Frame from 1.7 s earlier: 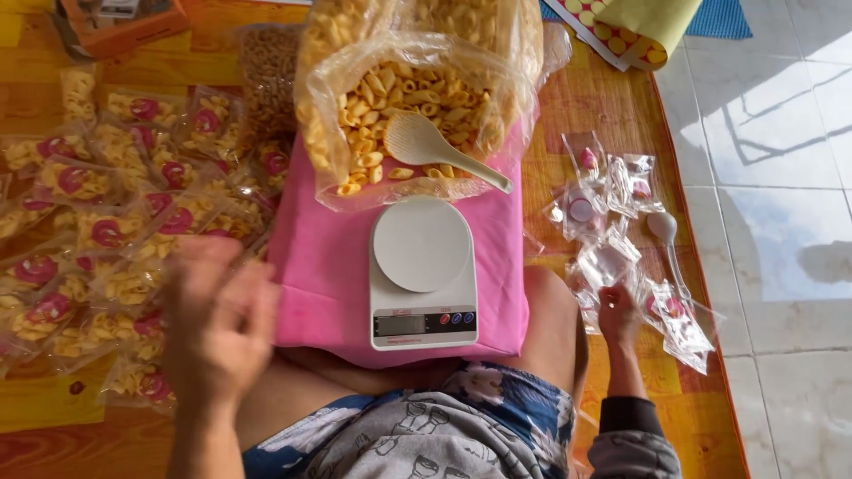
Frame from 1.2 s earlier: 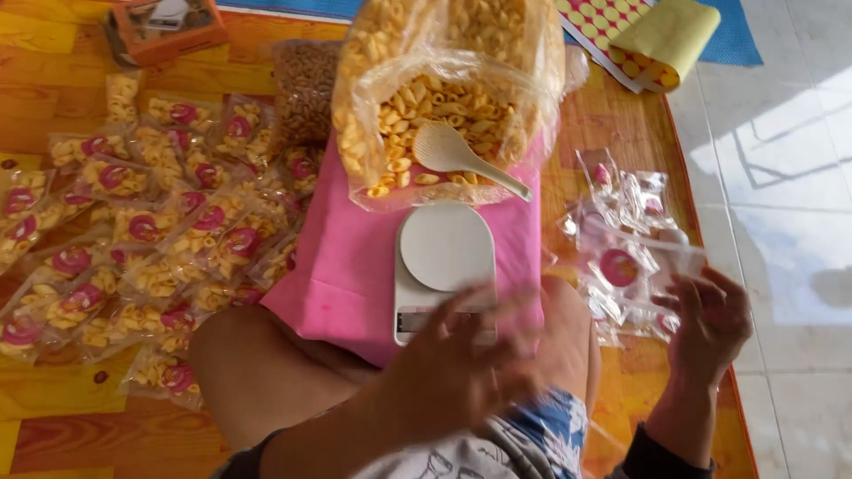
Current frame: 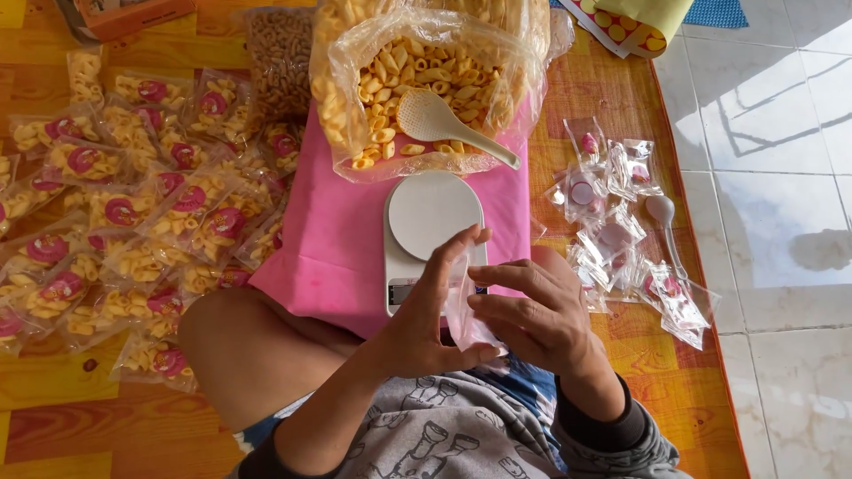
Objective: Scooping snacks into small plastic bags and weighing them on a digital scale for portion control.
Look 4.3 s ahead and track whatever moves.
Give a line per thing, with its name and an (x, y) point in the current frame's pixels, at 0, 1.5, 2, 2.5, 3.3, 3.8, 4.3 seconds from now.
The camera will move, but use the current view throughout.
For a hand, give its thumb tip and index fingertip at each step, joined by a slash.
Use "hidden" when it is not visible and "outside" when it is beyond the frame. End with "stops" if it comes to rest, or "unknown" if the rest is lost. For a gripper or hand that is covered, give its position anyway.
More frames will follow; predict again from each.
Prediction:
small clear plastic bag with pink label: (469, 306) (451, 320) (450, 317) (453, 316) stops
left hand: (499, 361)/(478, 227) (481, 384)/(493, 249) (480, 385)/(491, 245) (488, 389)/(482, 241) (488, 385)/(478, 242) (488, 382)/(479, 241) (489, 387)/(485, 247)

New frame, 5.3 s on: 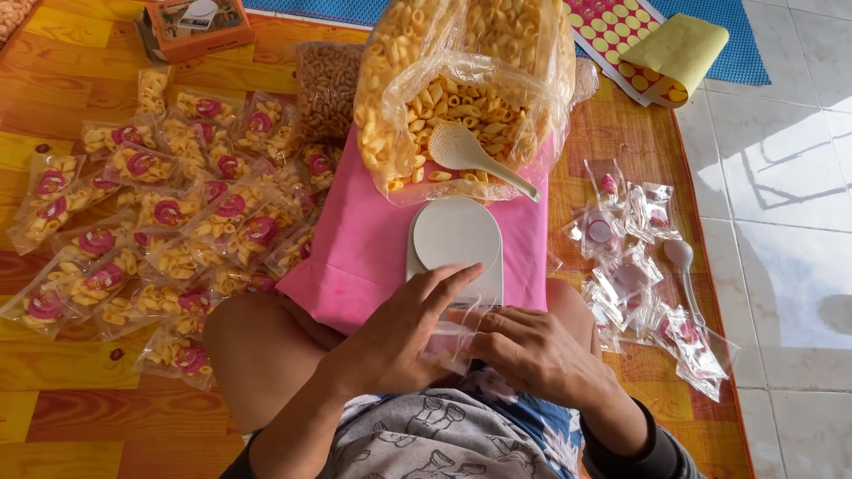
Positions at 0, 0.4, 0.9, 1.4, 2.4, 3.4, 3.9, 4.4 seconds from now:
small clear plastic bag with pink label: (455, 338) (447, 392) (475, 413) (471, 342) (448, 334) (402, 217) (397, 226) (383, 224)
white plastic rice paddle: (473, 156) (473, 156) (473, 156) (473, 156) (473, 156) (505, 147) (525, 165) (530, 213)
left hand: (465, 369)/(480, 271) (445, 448)/(449, 391) (458, 416)/(449, 417) (491, 379)/(486, 279) (458, 349)/(468, 289) (419, 245)/(406, 202) (412, 255)/(400, 208) (407, 259)/(398, 199)
right hand: (471, 354)/(478, 345) (467, 410)/(459, 395) (474, 436)/(522, 425) (464, 378)/(493, 359) (466, 349)/(454, 339) (525, 168)/(528, 164) (537, 190)/(534, 171) (562, 230)/(552, 208)

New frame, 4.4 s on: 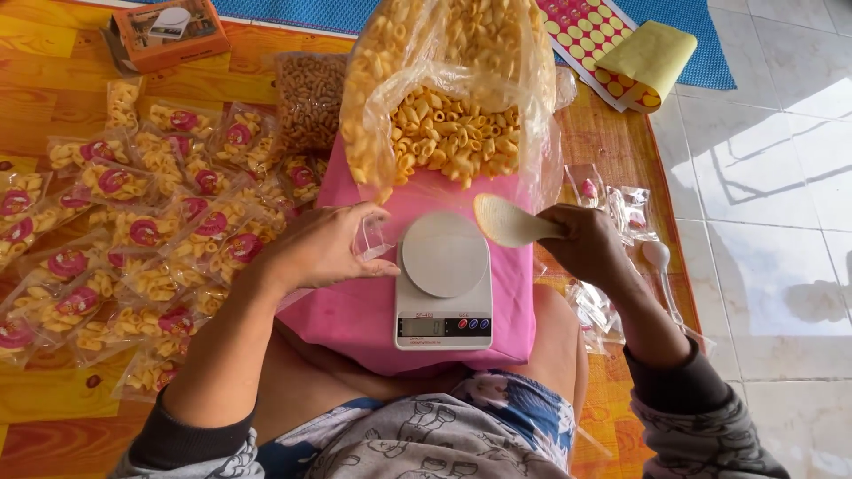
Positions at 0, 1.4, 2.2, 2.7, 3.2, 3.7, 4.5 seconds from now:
small clear plastic bag with pink label: (370, 239) (418, 162) (429, 168) (428, 167) (431, 169) (416, 152) (407, 151)
white plastic rice paddle: (516, 225) (474, 163) (493, 156) (485, 145) (483, 144) (494, 147) (457, 186)
left hand: (396, 274)/(384, 213) (438, 189)/(424, 139) (441, 188)/(432, 128) (453, 190)/(429, 132) (457, 191)/(428, 132) (437, 184)/(418, 123) (427, 183)/(406, 117)
right hand: (547, 239)/(537, 218) (488, 181)/(489, 163) (527, 167)/(524, 144) (517, 148)/(514, 119) (513, 139)/(508, 109) (536, 132)/(544, 133) (478, 197)/(479, 182)

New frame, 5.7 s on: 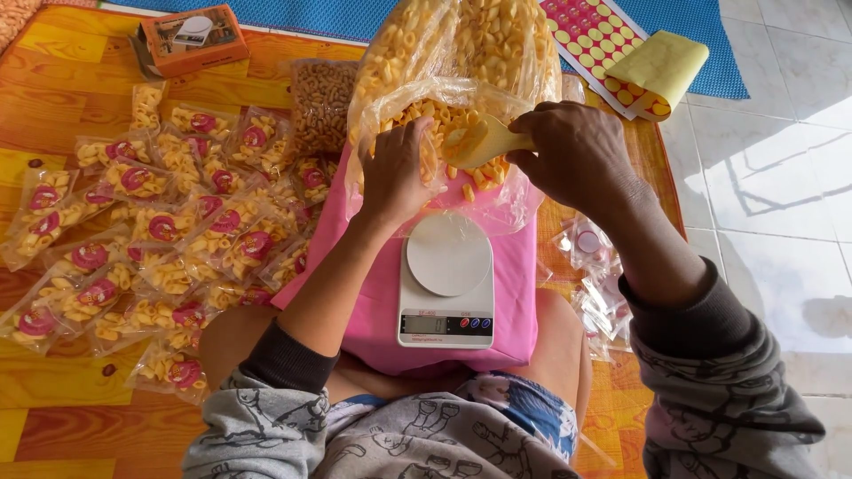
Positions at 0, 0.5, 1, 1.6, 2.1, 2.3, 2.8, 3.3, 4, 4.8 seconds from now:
small clear plastic bag with pink label: (429, 157) (436, 155) (436, 155) (430, 153) (423, 151) (419, 158) (437, 170) (416, 222) (408, 254) (404, 185)
white plastic rice paddle: (487, 140) (484, 134) (479, 130) (476, 118) (497, 86) (503, 92) (513, 156) (529, 235) (540, 286) (477, 172)
left hand: (441, 187)/(430, 120) (445, 176)/(431, 119) (446, 182)/(433, 121) (452, 180)/(432, 124) (454, 186)/(443, 105) (452, 180)/(434, 152) (476, 180)/(455, 113) (444, 226)/(426, 155) (438, 261)/(419, 194) (444, 175)/(422, 149)
right hand: (522, 154)/(518, 136) (513, 134)/(533, 124) (527, 117)/(535, 111) (530, 106)/(535, 115) (546, 99)/(544, 82) (556, 99)/(555, 84) (447, 211)/(480, 155) (463, 252)/(489, 198) (454, 321)/(494, 247) (503, 189)/(504, 179)

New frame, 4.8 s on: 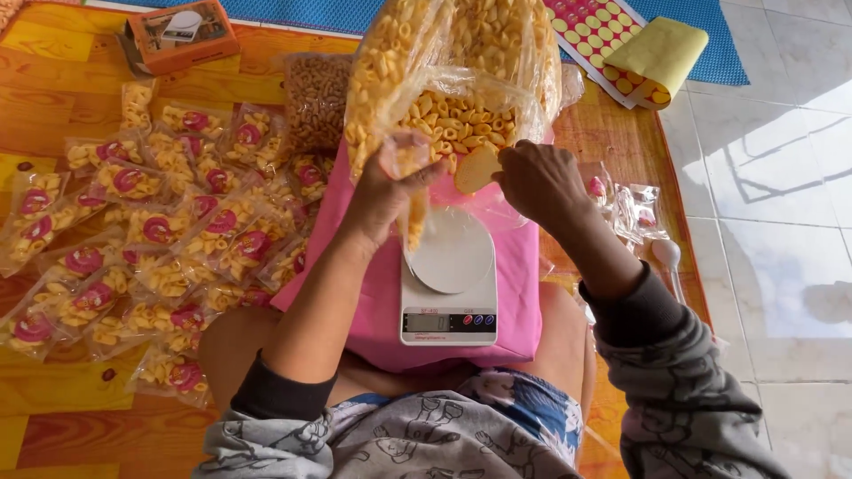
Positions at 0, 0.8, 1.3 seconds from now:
small clear plastic bag with pink label: (409, 180) (414, 150) (443, 151)
white plastic rice paddle: (482, 166) (492, 160) (525, 136)
left hand: (450, 169)/(427, 143) (455, 177)/(421, 120) (466, 180)/(445, 119)
right hand: (508, 183)/(509, 173) (507, 179)/(510, 157) (553, 160)/(555, 135)

